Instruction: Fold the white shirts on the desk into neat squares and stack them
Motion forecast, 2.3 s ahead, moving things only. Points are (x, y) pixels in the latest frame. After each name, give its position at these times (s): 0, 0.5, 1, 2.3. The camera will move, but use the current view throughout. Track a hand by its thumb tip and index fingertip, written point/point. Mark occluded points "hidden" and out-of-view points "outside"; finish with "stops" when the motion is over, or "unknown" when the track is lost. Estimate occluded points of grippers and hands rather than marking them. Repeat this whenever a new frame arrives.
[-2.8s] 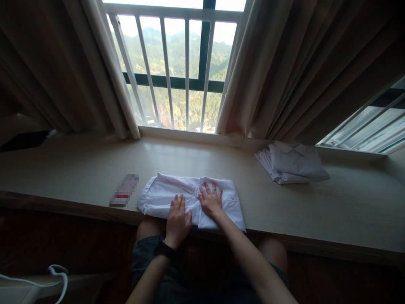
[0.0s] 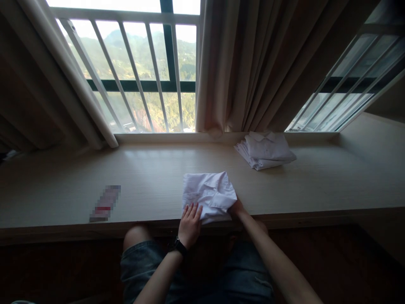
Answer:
white collared shirt: (208, 196) (203, 202) (205, 206) (200, 193)
left hand: (199, 220)/(204, 207) (218, 236)/(215, 220) (190, 190)/(186, 189) (193, 201)/(195, 191)

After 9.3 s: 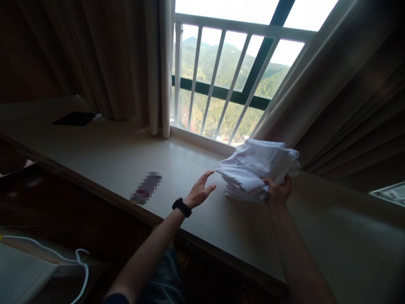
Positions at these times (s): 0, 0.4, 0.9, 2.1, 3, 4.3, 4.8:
stack of folded white shirts: (256, 169) (209, 135) (188, 156) (184, 156) stops
white long-sleeved shirt: hidden hidden hidden (205, 137) (375, 214) (302, 233) (330, 238)
left hand: (212, 185)/(212, 173) (190, 200)/(190, 191) (192, 204)/(190, 194) (191, 207)/(190, 196) (353, 180)/(315, 174) (260, 192)/(253, 169) (262, 132)/(262, 124)
right hand: (265, 177)/(278, 171) (204, 150)/(202, 140) (186, 172)/(183, 163) (222, 118)/(221, 119) outside unknown

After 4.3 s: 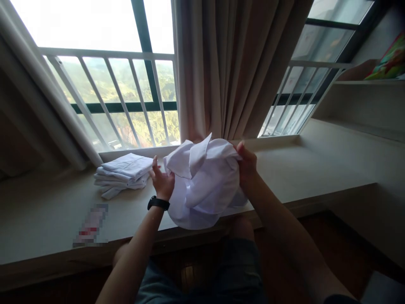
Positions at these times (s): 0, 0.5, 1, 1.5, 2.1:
white long-sleeved shirt: (204, 182) (197, 175) (190, 157) (203, 157) (202, 199)
left hand: (172, 171)/(159, 159) (132, 136)/(128, 131) (76, 64)/(96, 89) unknown

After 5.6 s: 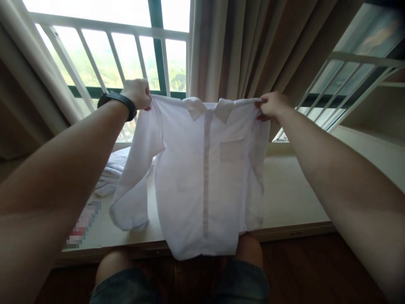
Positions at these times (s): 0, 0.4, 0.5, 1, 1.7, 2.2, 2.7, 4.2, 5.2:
stack of folded white shirts: (114, 171) (114, 171) (114, 171) (114, 171) (114, 171) (122, 167) (117, 162) (113, 165) (113, 165)
white long-sleeved shirt: (204, 173) (218, 117) (220, 146) (201, 192) (200, 201) (192, 198) stops
left hand: (150, 100)/(145, 93) (143, 98)/(135, 98) (147, 147)/(144, 146) (157, 229)/(161, 230) (161, 234)/(164, 233) (147, 185)/(151, 180) (141, 182)/(140, 177) (180, 214)/(180, 202) (193, 220)/(191, 206)
right hand: (259, 94)/(265, 106) (294, 115)/(299, 114) (281, 146)/(284, 143) (246, 220)/(242, 212) (258, 228)/(250, 218) (233, 209)/(234, 199) (218, 207)/(216, 196) (217, 206)/(218, 196) (285, 214)/(289, 212)

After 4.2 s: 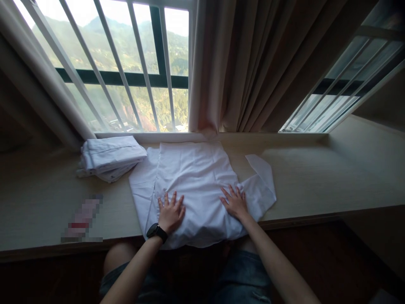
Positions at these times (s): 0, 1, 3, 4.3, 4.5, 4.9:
white long-sleeved shirt: (195, 193) (196, 192) (203, 197) (197, 195) (193, 192) (192, 192)
left hand: (184, 208)/(183, 196) (197, 214)/(195, 199) (198, 219)/(201, 206) (192, 184)/(194, 177) (189, 183)/(190, 175) (193, 197)/(195, 187)
right hand: (221, 199)/(222, 189) (290, 206)/(294, 204) (370, 195)/(366, 190) (370, 182)/(375, 175) (357, 181)/(361, 174) (367, 162)/(356, 155)

